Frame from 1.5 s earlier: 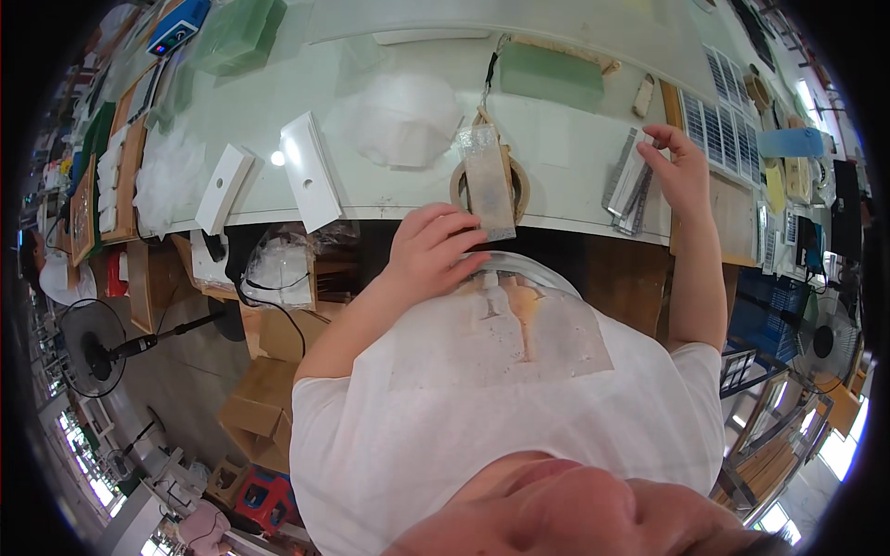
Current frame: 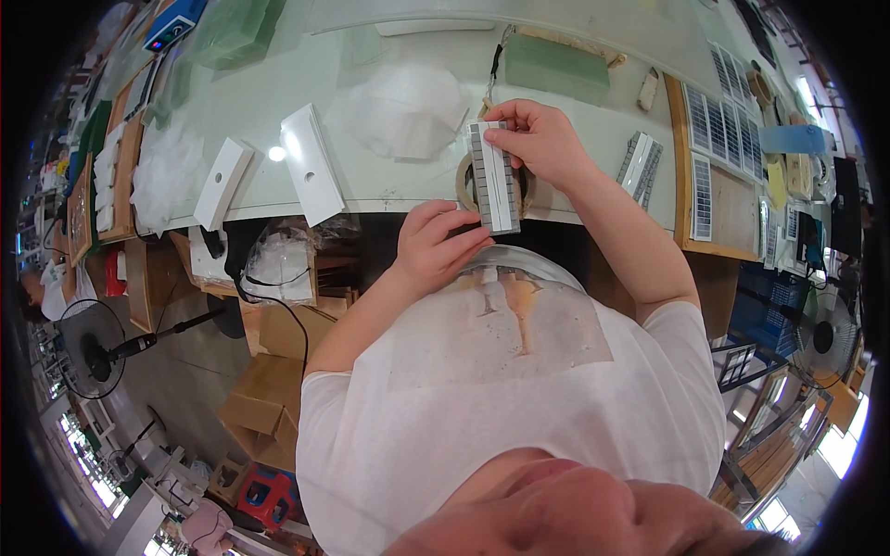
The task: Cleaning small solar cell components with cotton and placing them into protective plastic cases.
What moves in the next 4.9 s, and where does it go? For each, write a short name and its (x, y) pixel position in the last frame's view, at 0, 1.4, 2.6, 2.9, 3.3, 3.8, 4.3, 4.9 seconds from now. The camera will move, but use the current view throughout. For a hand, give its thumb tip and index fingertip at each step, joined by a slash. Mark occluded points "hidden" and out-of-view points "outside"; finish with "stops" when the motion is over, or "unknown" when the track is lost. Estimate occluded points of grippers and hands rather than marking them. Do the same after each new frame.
right hand: (488, 135)/(486, 125) (519, 132)/(507, 124) (524, 126)/(512, 119) unknown

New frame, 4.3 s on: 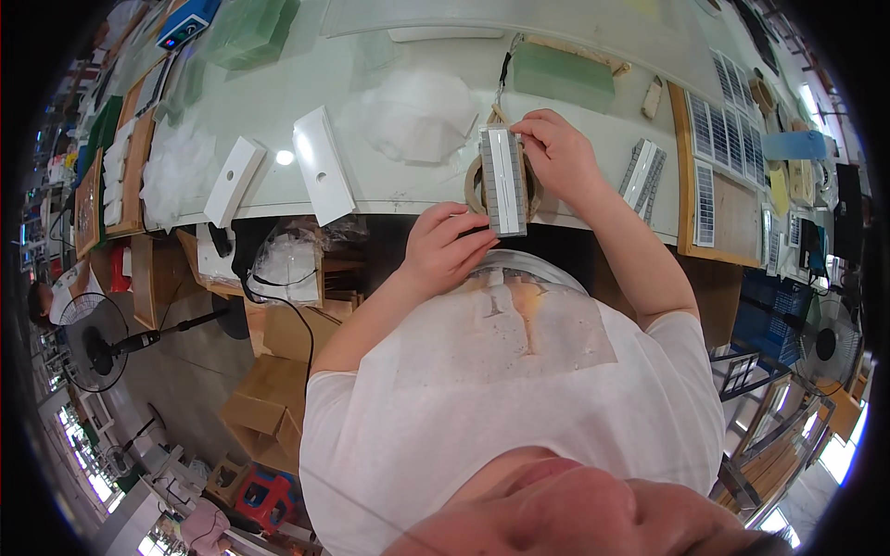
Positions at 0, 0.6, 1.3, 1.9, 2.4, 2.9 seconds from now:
left hand: (485, 242)/(490, 234) (486, 243)/(487, 236) (486, 243)/(488, 237) (488, 244)/(490, 236) (431, 229)/(423, 217) (319, 207)/(318, 201)
right hand: (527, 137)/(516, 132) (527, 139)/(516, 131) (526, 139)/(515, 133) (528, 139)/(516, 132) (559, 134)/(549, 119) (573, 159)/(567, 145)

